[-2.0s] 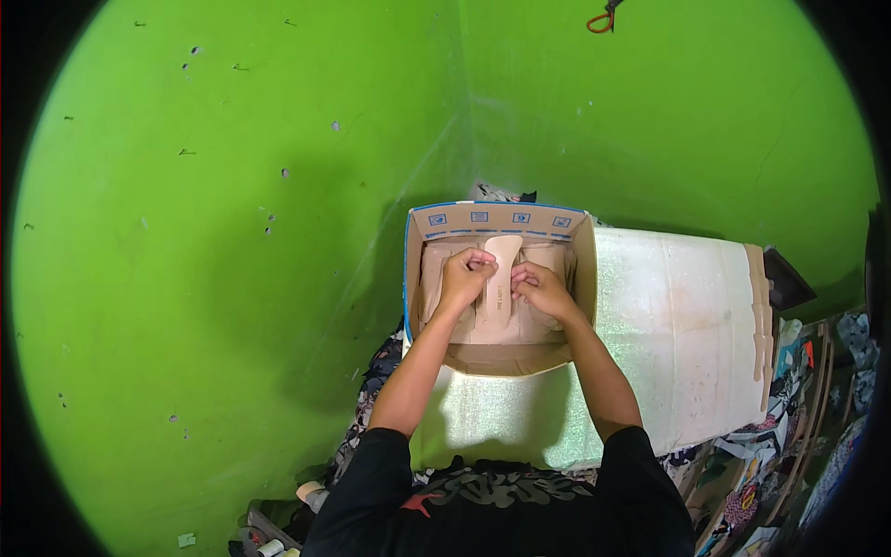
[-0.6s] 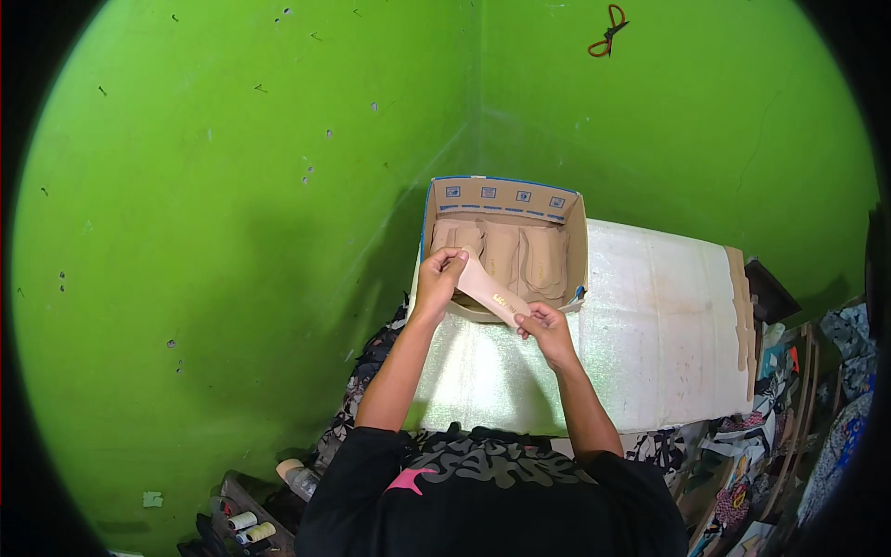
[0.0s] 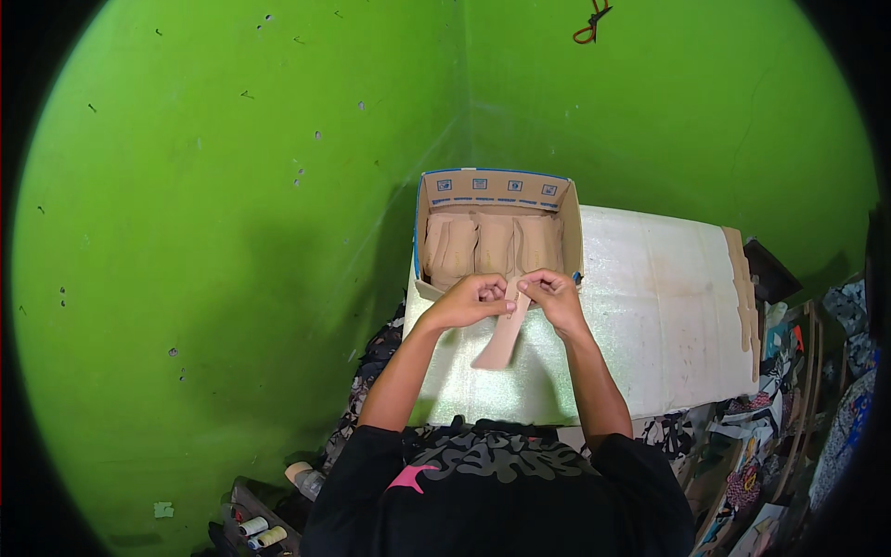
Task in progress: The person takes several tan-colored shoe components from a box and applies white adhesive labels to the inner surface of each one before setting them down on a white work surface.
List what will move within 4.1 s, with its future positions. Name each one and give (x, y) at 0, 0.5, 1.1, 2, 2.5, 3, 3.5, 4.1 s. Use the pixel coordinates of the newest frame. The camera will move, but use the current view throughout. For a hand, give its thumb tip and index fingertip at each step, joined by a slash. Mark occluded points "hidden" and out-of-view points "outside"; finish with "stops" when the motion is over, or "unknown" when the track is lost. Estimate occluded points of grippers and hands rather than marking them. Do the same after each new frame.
tan insole with gold logo: (507, 326) (510, 267) (521, 303) (631, 374) (701, 396) (726, 379) (739, 369) (747, 368)
left hand: (511, 306)/(512, 300) (492, 266)/(488, 261) (520, 325)/(519, 323) (619, 340)/(614, 340) (686, 386)/(683, 358) (708, 370)/(709, 364) (724, 365)/(726, 356) (733, 365)/(734, 357)
right hand: (526, 280)/(522, 280) (531, 294)/(527, 292) (526, 291)/(522, 286) (618, 390)/(615, 388) (681, 417)/(679, 415) (709, 400)/(705, 401) (726, 388)/(726, 387) (736, 374)/(736, 373)

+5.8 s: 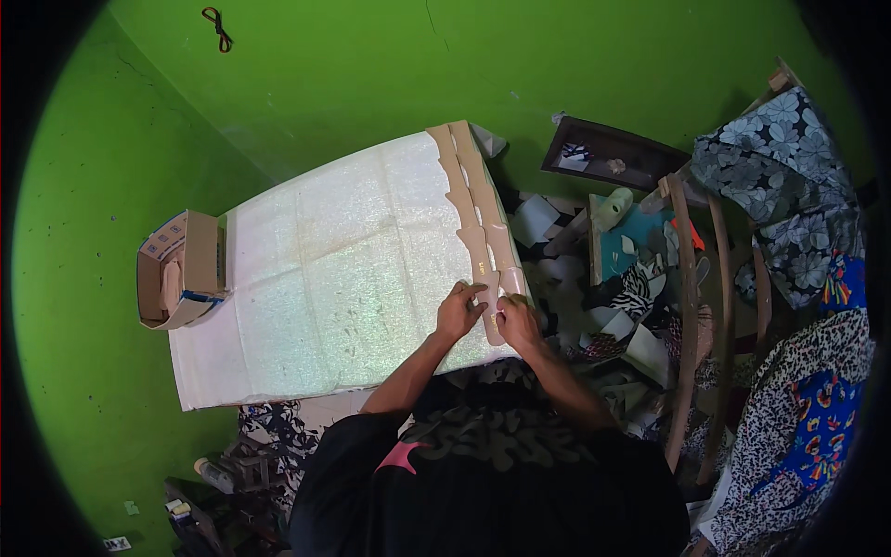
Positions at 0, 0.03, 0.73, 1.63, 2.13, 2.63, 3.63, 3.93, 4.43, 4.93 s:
left hand: (484, 306)/(484, 288) (484, 307)/(485, 288) (479, 310)/(474, 287) (284, 393)/(274, 378) (230, 399)/(225, 388) (193, 365)/(191, 356) (147, 298)/(147, 290) (150, 282)/(152, 275) stops
right hand: (501, 315)/(503, 309) (501, 316)/(502, 310) (496, 329)/(497, 324) (354, 355)/(354, 354) (285, 355)/(284, 355) (232, 326)/(232, 326) (168, 296)/(168, 294) (172, 281)/(173, 280) (189, 288)/(197, 278) (187, 299)/(198, 278)

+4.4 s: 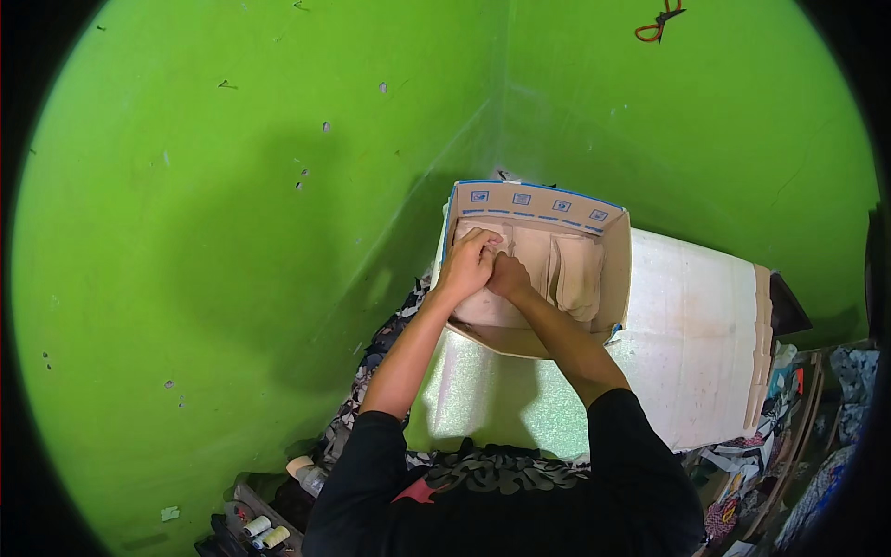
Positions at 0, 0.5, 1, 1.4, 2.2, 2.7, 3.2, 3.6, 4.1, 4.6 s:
tan insole with gold logo: (486, 290) (490, 269) (496, 268) (501, 246) (502, 270) (502, 271) (505, 271) (510, 269) (519, 305) (543, 344)
left hand: (487, 248)/(497, 240) (485, 246)/(495, 239) (485, 243)/(492, 239) (478, 234)/(479, 223) (492, 243)/(489, 234) (492, 245)/(488, 240) (492, 240)/(486, 238) (497, 249)/(493, 244) (514, 263)/(529, 263) (542, 300)/(554, 293)
right hand: (481, 275)/(493, 265) (477, 291)/(502, 268) (494, 291)/(502, 280) (510, 270)/(514, 264) (509, 292)/(510, 281) (508, 291)/(508, 281) (511, 277)/(514, 266) (512, 276)/(512, 275) (520, 331)/(517, 325) (543, 377)/(541, 373)

